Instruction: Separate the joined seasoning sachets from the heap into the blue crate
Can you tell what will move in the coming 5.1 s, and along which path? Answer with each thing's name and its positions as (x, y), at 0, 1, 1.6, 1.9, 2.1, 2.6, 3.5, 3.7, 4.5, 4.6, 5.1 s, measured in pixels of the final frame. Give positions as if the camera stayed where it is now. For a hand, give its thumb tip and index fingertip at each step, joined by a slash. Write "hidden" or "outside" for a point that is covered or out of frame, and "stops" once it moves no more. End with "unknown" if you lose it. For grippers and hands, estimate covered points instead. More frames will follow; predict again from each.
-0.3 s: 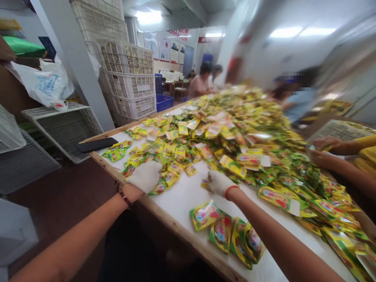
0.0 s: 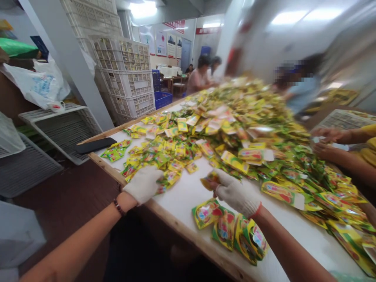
small yellow seasoning sachet: (210, 182) (203, 191) (207, 190) hidden hidden hidden hidden hidden hidden hidden hidden
yellow-green pouch: hidden hidden hidden hidden hidden (215, 185) (202, 202) (202, 202) (198, 193) (198, 191) (191, 200)
left hand: (158, 184)/(160, 183) (198, 187)/(190, 187) (212, 192)/(208, 188) (211, 186)/(204, 177) (215, 191)/(208, 187) (217, 203)/(211, 170) (193, 205)/(196, 191) (195, 205)/(196, 191) (197, 198)/(193, 187) (198, 196)/(197, 192) (189, 197)/(189, 191)
right hand: (210, 184)/(207, 182) (206, 191)/(215, 196) (210, 193)/(212, 186) (227, 166)/(222, 164) (226, 158)/(225, 158) (222, 181)/(211, 180) (215, 196)/(214, 197) (213, 191)/(214, 193) (202, 201)/(203, 206) (205, 197)/(205, 204) (200, 198)/(196, 199)

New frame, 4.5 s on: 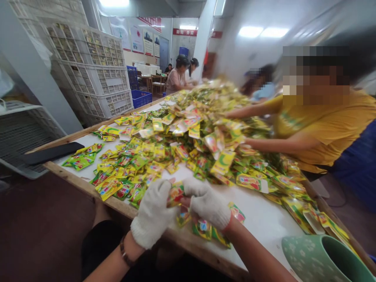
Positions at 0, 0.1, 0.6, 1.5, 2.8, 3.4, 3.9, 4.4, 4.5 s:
yellow-green pouch: (176, 193) (177, 191) (169, 200) (166, 206) (170, 207) (170, 207) (170, 207) hidden hidden
yellow-green pouch: hidden hidden (197, 182) (197, 182) (197, 182) (197, 182) (202, 183) (206, 184) (204, 178)
small yellow seasoning sachet: hidden hidden hidden hidden hidden (165, 179) (173, 183) hidden hidden
small green-yellow seasoning sachet: hidden hidden hidden hidden hidden (204, 162) (184, 182) (225, 164) (221, 164)
left hand: (176, 197)/(173, 187) (177, 196)/(176, 192) (168, 198)/(168, 191) (167, 191)/(169, 191) (173, 175)/(170, 174) (165, 174)/(160, 174) (181, 178)/(173, 179) (199, 185)/(201, 179) (198, 183)/(200, 175)
right hand: (181, 200)/(182, 204) (183, 196)/(183, 202) (179, 197)/(175, 199) (172, 197)/(173, 199) (183, 194)/(184, 196) (207, 163)/(206, 166) (192, 180)/(194, 183) (226, 161)/(227, 158) (224, 162)/(226, 157)

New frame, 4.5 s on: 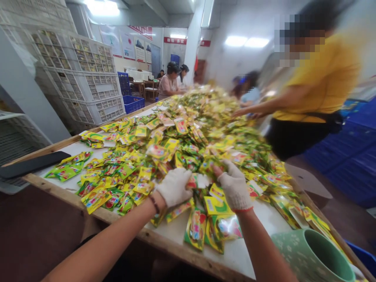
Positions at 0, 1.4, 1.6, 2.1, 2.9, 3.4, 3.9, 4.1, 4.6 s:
yellow-green pouch: (196, 182) (177, 195) (181, 196) (180, 190) (180, 191) (164, 198) (156, 213) (154, 218) (155, 218)
left hand: (189, 188)/(191, 179) (173, 199)/(177, 186) (175, 201)/(180, 185) (171, 194)/(177, 178) (172, 193)/(179, 184) (164, 199)/(158, 182) (155, 209)/(153, 197) (155, 211)/(152, 190) (154, 214)/(158, 195)
right hand: (212, 165)/(215, 161) (189, 188)/(189, 188) (188, 191)/(187, 191) (185, 188)/(184, 185) (180, 195)/(192, 197) (171, 197)/(173, 186) (167, 204)/(162, 194) (166, 205)/(162, 213) (167, 211)/(162, 220)

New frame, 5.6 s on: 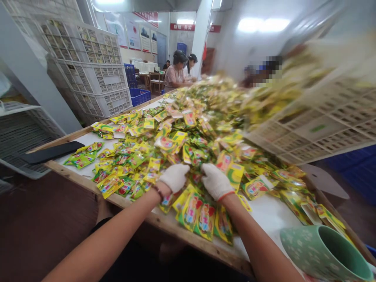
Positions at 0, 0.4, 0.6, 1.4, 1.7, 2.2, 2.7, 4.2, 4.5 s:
yellow-green pouch: hidden (200, 168) (191, 172) (194, 174) (200, 170) (184, 186) (181, 184) (180, 189) (179, 189)
left hand: (184, 176)/(188, 174) (182, 171)/(180, 173) (183, 170)/(177, 174) (166, 152)/(172, 144) (162, 144)/(162, 142) (172, 199)/(171, 193) (163, 192)/(173, 176) (181, 187)/(182, 178) (181, 185)/(177, 172)
right hand: (204, 176)/(200, 175) (203, 173)/(208, 175) (194, 173)/(201, 176) (192, 174)/(193, 168) (199, 168)/(198, 162) (188, 191)/(182, 188) (189, 178)/(190, 178) (187, 186)/(191, 189) (186, 181)/(186, 175)

